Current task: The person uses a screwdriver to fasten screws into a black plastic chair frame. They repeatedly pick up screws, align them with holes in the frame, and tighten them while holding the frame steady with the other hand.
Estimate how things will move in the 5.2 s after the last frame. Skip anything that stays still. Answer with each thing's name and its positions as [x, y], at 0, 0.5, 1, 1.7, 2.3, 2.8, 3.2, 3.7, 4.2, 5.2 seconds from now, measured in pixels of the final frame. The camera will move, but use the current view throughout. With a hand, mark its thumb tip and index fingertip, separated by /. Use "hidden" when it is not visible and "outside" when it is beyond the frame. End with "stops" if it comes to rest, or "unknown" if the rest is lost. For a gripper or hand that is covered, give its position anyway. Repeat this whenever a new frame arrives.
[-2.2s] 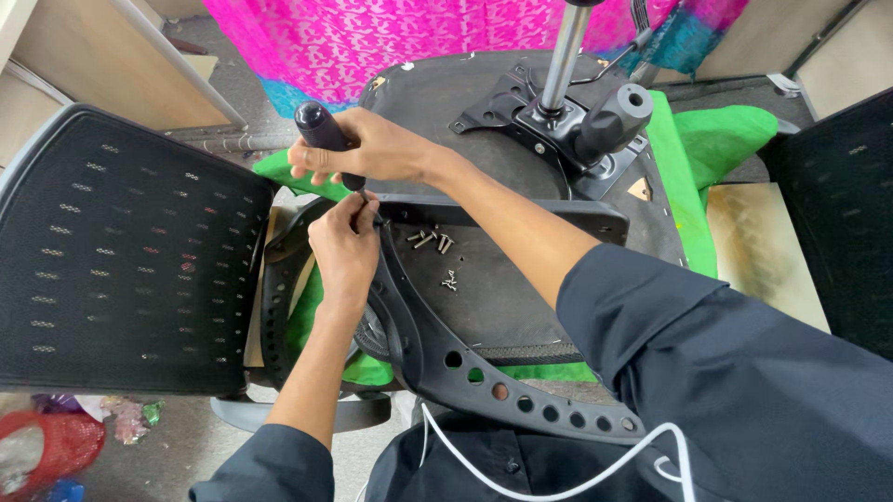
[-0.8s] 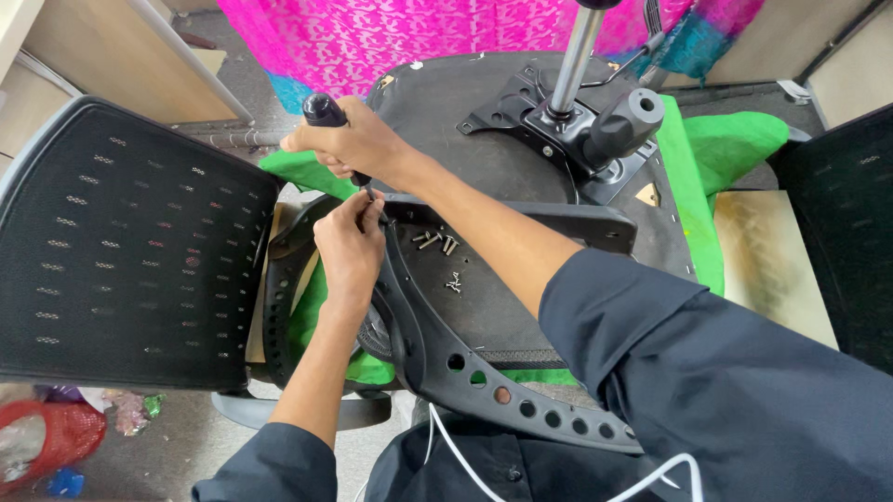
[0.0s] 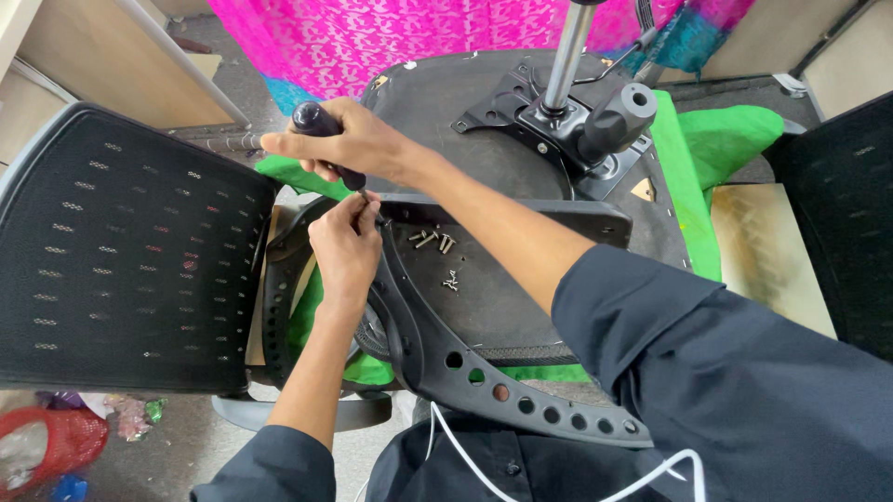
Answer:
black-handled screwdriver: [335, 151] [348, 168] [341, 149] [338, 146] [341, 158] [342, 141] [335, 159] [335, 162] [336, 159] [342, 159]
right hand: [273, 147]/[313, 168] [286, 99]/[322, 142] [271, 110]/[298, 154] [276, 115]/[311, 153] [285, 128]/[309, 162] [291, 101]/[315, 147] [268, 99]/[306, 155] [290, 106]/[318, 152] [279, 101]/[306, 150] [282, 101]/[298, 153]

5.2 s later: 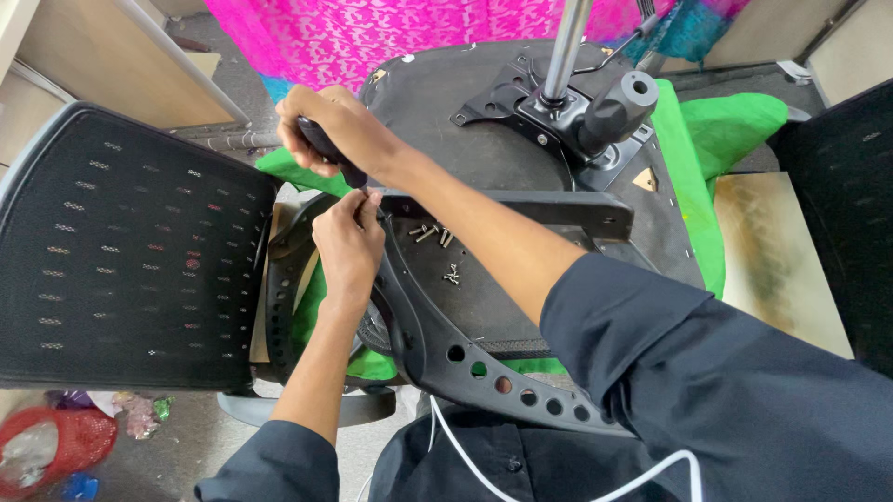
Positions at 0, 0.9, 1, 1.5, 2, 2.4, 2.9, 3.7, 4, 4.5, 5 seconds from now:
black-handled screwdriver: [336, 158] [341, 143] [334, 161] [346, 153] [361, 146] [456, 149] [575, 209] [598, 252] [606, 250] [617, 243] [608, 246]
left hand: [374, 196]/[370, 203] [367, 201]/[365, 205] [369, 198]/[368, 205] [375, 194]/[374, 197] [377, 202]/[372, 191] [383, 205]/[380, 189] [446, 274]/[452, 260] [458, 266]/[452, 270] [452, 253]/[461, 261] [443, 235]/[446, 239] [445, 237]/[450, 237]
right hand: [274, 100]/[292, 153] [288, 93]/[314, 147] [277, 105]/[307, 151] [298, 101]/[330, 140] [304, 94]/[335, 146] [429, 98]/[447, 107] [584, 163]/[582, 151] [617, 229]/[600, 240] [666, 229]/[623, 241] [703, 223]/[647, 234] [692, 225]/[636, 236]

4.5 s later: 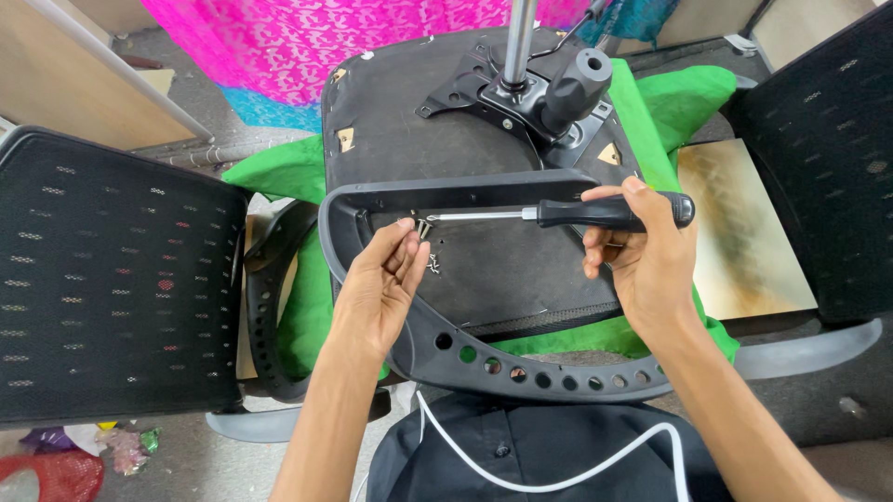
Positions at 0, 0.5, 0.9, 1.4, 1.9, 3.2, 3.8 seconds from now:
black-handled screwdriver: [564, 213] [554, 217] [554, 214] [548, 218] [548, 207] [319, 180] [323, 183]
small metal screw: [420, 227] [421, 225] [420, 224] [421, 220] [414, 208] hidden hidden
left hand: [401, 224]/[404, 229] [402, 225]/[407, 226] [404, 226]/[415, 225] [401, 226]/[411, 218] [383, 225]/[401, 212] [341, 266]/[312, 229] [342, 267]/[312, 231]
right hand: [638, 184]/[592, 201] [626, 187]/[581, 204] [620, 184]/[580, 201] [594, 192]/[582, 214] [607, 181]/[578, 202] [305, 206]/[341, 194] [313, 209]/[343, 203]

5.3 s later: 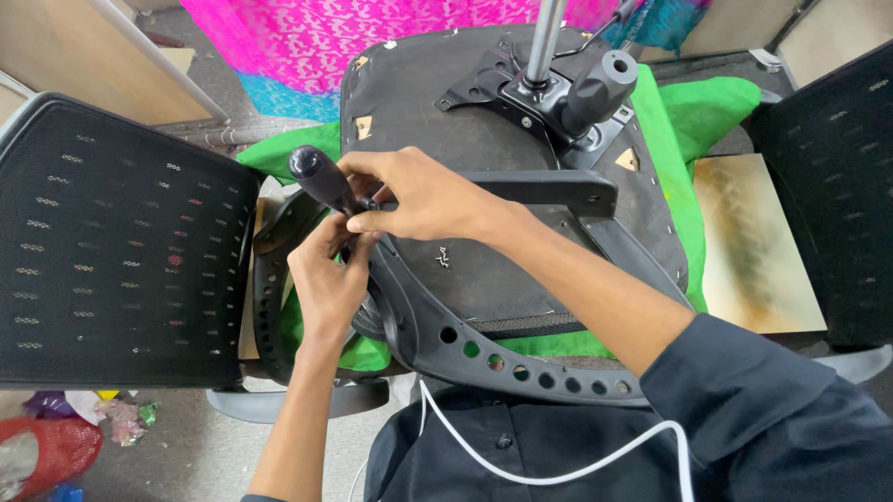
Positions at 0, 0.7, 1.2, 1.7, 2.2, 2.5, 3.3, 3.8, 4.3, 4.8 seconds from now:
left hand: [373, 232]/[361, 218] [375, 231]/[362, 212] [371, 230]/[372, 209] [374, 235]/[341, 206] [364, 232]/[341, 205] [368, 236]/[359, 220] [369, 229]/[343, 207] [357, 236]/[354, 213] [375, 234]/[345, 202] [378, 225]/[361, 218]
right hand: [348, 228]/[328, 180] [344, 243]/[366, 188] [363, 225]/[343, 183] [343, 244]/[353, 206] [353, 246]/[341, 189] [334, 228]/[300, 159] [317, 236]/[353, 185] [334, 229]/[293, 176] [323, 233]/[333, 176] [328, 228]/[361, 174]

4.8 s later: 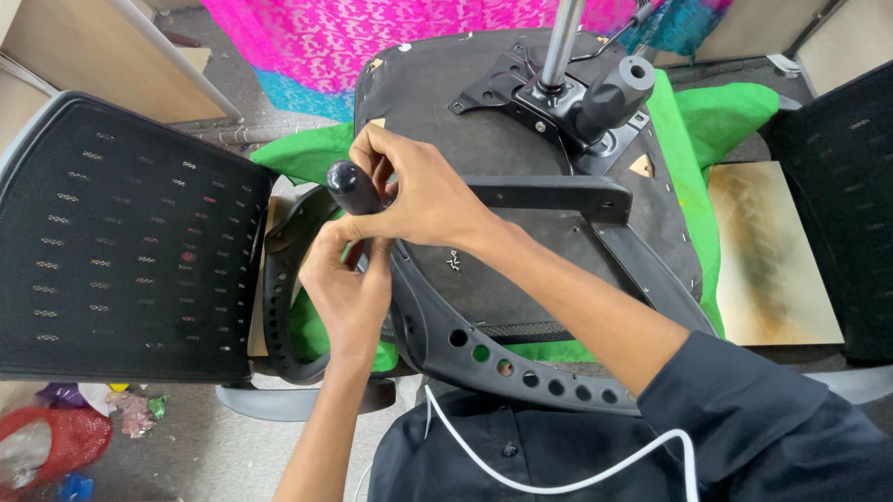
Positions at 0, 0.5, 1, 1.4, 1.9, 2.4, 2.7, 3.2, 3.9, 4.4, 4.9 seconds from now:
black-handled screwdriver: [359, 197] [364, 213] [351, 187] [344, 201] [321, 234] [344, 207] [337, 230] [329, 219] [347, 197] [350, 225] [348, 195]
left hand: [386, 229]/[370, 222] [385, 237]/[373, 224] [384, 247]/[357, 219] [381, 244]/[363, 236] [363, 263]/[363, 249] [379, 257]/[356, 236] [380, 254]/[351, 233] [372, 255]/[366, 243] [378, 254]/[365, 238] [375, 248]/[365, 229] [389, 253]/[357, 223]
right hand: [337, 232]/[370, 178] [313, 188]/[334, 226] [305, 152]/[325, 193] [290, 216]/[328, 242] [282, 202]/[324, 247] [310, 173]/[315, 213] [307, 198]/[321, 243] [291, 166]/[324, 232] [304, 187]/[328, 200] [274, 194]/[336, 241] [309, 163]/[321, 213]

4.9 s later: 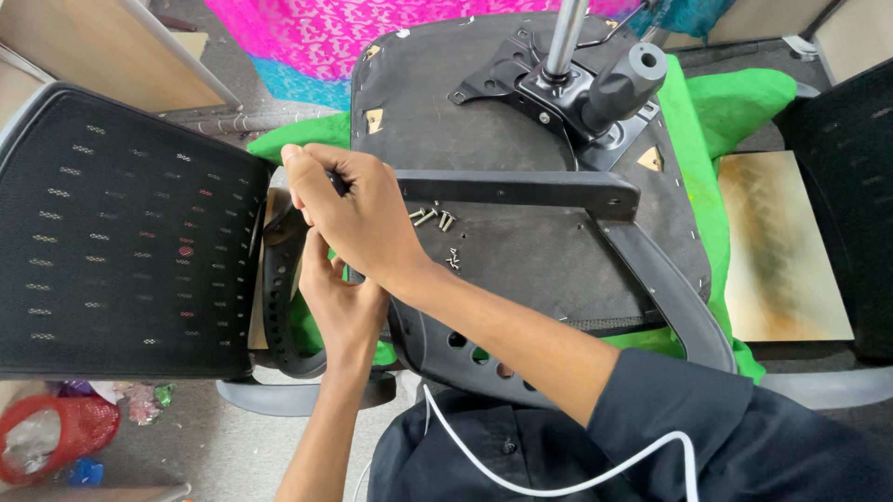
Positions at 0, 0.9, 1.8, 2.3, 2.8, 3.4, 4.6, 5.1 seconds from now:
black-handled screwdriver: [340, 191] [342, 194] [345, 220] [337, 199] [322, 220] [335, 207] [322, 223] [323, 210]
left hand: [385, 248]/[352, 218] [374, 251]/[366, 228] [377, 246]/[363, 228] [382, 251]/[356, 223] [370, 253]/[356, 230] [371, 248]/[362, 223] [367, 248]/[356, 232] [372, 256]/[349, 245]
right hand: [298, 158]/[313, 210] [284, 167]/[321, 220] [299, 192]/[306, 238] [327, 150]/[331, 209] [298, 171]/[306, 207] [277, 169]/[323, 221] [266, 191]/[315, 237] [281, 179]/[294, 220]

